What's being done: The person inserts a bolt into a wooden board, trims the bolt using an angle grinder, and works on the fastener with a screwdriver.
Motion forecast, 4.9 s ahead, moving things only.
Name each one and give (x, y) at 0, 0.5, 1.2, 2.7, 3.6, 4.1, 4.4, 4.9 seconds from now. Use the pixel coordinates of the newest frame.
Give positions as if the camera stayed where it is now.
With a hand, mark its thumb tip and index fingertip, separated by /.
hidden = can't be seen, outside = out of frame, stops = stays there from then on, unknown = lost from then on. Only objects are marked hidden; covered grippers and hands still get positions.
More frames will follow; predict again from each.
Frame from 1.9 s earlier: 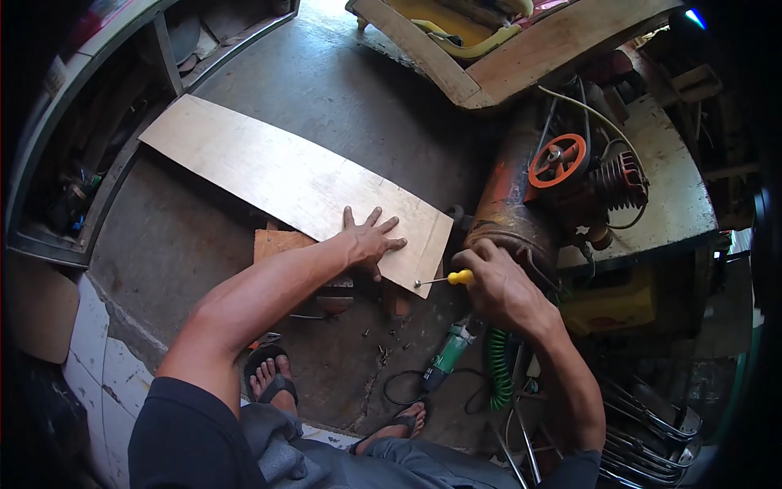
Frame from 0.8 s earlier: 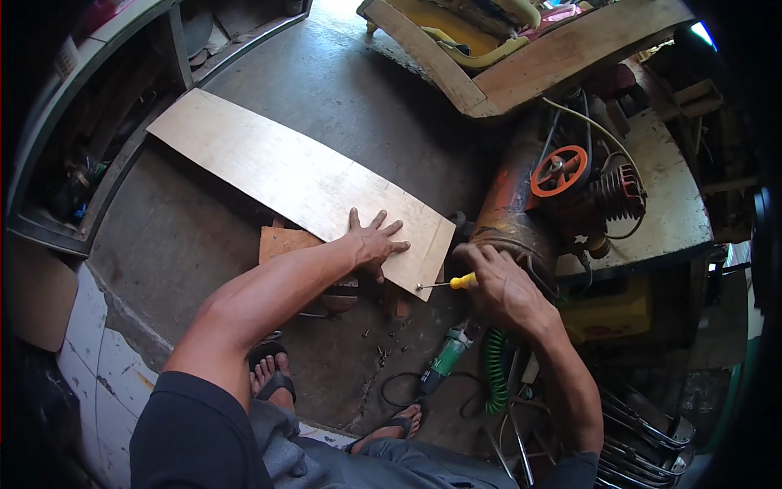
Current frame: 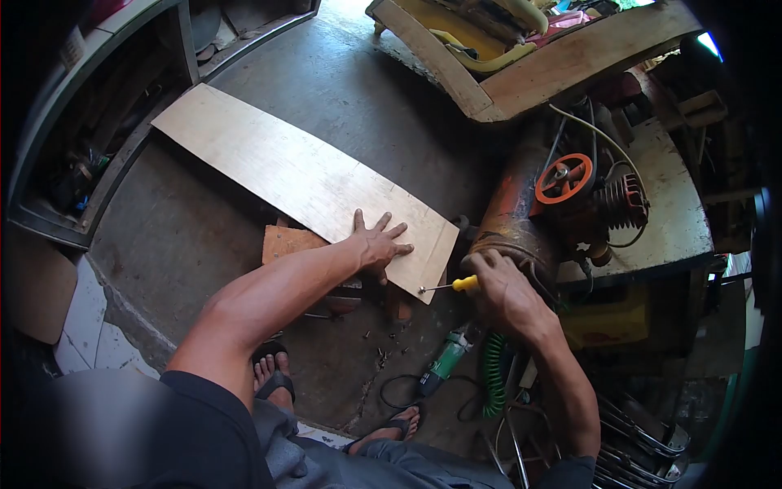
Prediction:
yellow-handled screwdriver: (459, 285) (460, 289) (461, 282) (461, 288) (469, 310) hidden hidden hidden
right hand: (471, 291)/(470, 262) (470, 285)/(485, 266) (475, 289)/(475, 256) (467, 287)/(462, 261) (479, 280)/(480, 266) (425, 293)/(426, 281) stops

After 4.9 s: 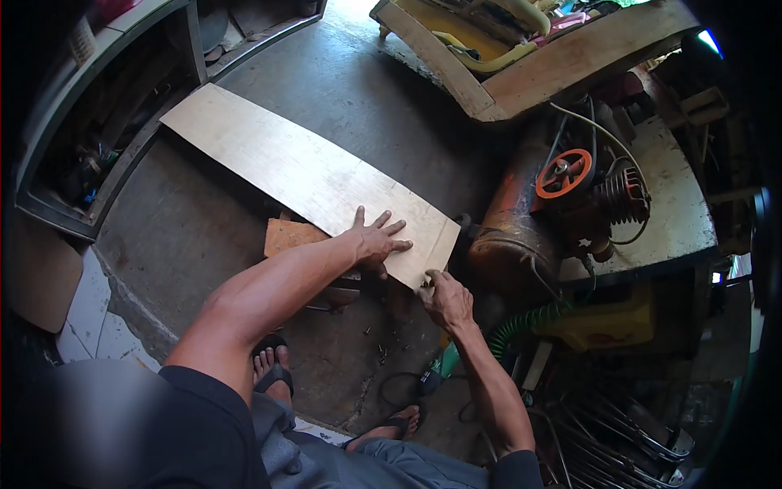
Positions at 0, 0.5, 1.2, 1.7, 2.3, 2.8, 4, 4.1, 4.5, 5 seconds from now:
yellow-handled screwdriver: hidden (447, 340) (369, 371) stops
small metal bolt: (426, 282) (397, 241) stops
small metal bolt: hidden hidden hidden (436, 322) (431, 287) (427, 287) (420, 286) (425, 286) stops
right hand: (426, 292)/(428, 279) (433, 293)/(438, 285) (410, 354)/(411, 339) (437, 322)/(437, 317) (439, 290)/(438, 280) (430, 287)/(435, 284) (420, 285)/(439, 287) (418, 287)/(441, 286) (421, 310)/(438, 297) (430, 298)/(441, 290)

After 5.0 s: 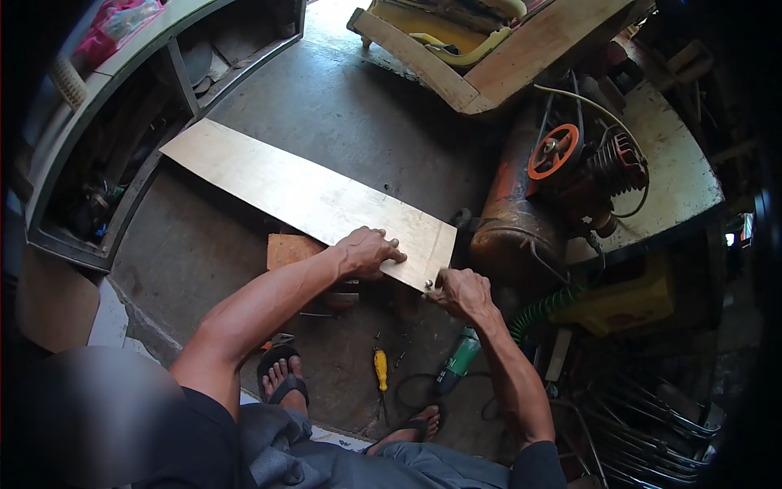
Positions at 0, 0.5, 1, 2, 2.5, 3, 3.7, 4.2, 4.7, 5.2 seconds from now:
long pale plywood board: (307, 198) (307, 198) (307, 198) (376, 193) (327, 179) (348, 196) (336, 205) (337, 199) stops
green angle grinder: (462, 357) (462, 357) (462, 357) (467, 356) (467, 381) (480, 371) (503, 354) (449, 324) (443, 316) (438, 314)
small metal bolt: (429, 285) (430, 284) (428, 285) (525, 156) (457, 285) (395, 300) (393, 300) (393, 300) (393, 300) hidden
left hand: (377, 274)/(403, 258) (378, 273)/(404, 257) (376, 275)/(404, 258) (483, 162)/(445, 147) (457, 240)/(417, 228) (422, 276)/(425, 261) (450, 420)/(472, 408) (304, 233)/(276, 217) (320, 243)/(302, 231) (319, 243)/(303, 234)
right hand: (432, 296)/(443, 286) (436, 295)/(435, 283) (441, 288)/(439, 286) (457, 354)/(461, 353) (463, 381)/(457, 379) (477, 372)/(463, 358) (525, 342)/(501, 324) (447, 348)/(477, 315) stops

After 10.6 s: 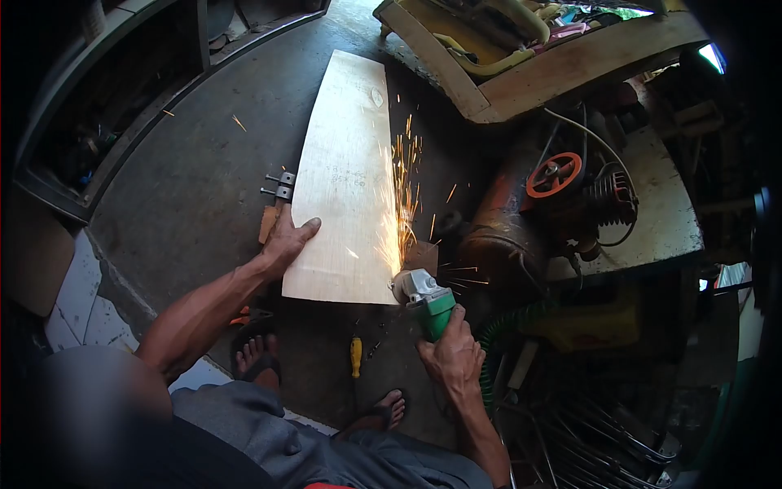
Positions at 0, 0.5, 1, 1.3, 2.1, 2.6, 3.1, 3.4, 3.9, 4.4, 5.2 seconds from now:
green angle grinder: (431, 308) (432, 309) (431, 309) (433, 310) (433, 307) (433, 305) (434, 306) (434, 304) (457, 341) (457, 355) (446, 362)
left hand: (316, 220)/(307, 208) (316, 221)/(306, 209) (316, 219)/(306, 211) (316, 220)/(305, 211) (314, 220)/(304, 204) (317, 220)/(308, 209) (317, 220)/(307, 212) (317, 219)/(308, 212) (332, 239)/(332, 204) (412, 424)/(438, 415) (415, 405)/(386, 387)
right hand: (425, 341)/(458, 309) (425, 341)/(458, 309) (425, 341)/(458, 308) (424, 341)/(457, 309) (426, 341)/(459, 305) (426, 339)/(458, 303) (428, 339)/(460, 303) (428, 337)/(460, 301) (440, 344)/(455, 335) (447, 345)/(438, 346) (448, 351)/(426, 341)

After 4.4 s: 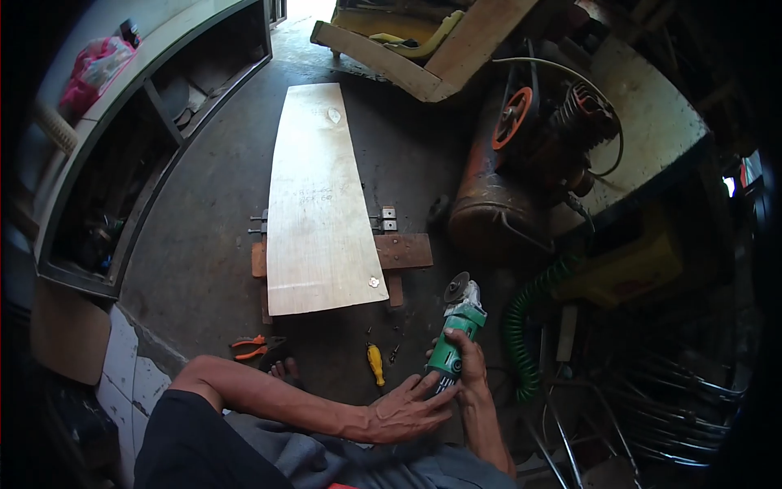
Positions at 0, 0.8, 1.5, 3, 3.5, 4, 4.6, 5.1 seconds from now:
long pale plywood board: (318, 199) (318, 199) (321, 194) (309, 182) (310, 179) (314, 179) (318, 182) (306, 186)
green angle grinder: (453, 339) (440, 348) (457, 332) (464, 337) stops
small metal bolt: (374, 281) (374, 281) (374, 281) (332, 249) (342, 254) (357, 258) (357, 269) hidden
left hand: (428, 422)/(453, 408) (427, 401)/(405, 388) (303, 303)/(325, 270) (313, 308)/(302, 264) (311, 318)/(302, 272) (314, 318)/(310, 272) (313, 320)/(310, 275) (300, 319)/(292, 273)
right hand: (449, 331)/(444, 335) (452, 338)/(430, 332) (451, 326)/(455, 323) (342, 253)/(333, 241) (344, 264)/(337, 249) (358, 265)/(354, 249) (360, 274)/(354, 257) (363, 329)/(376, 329)

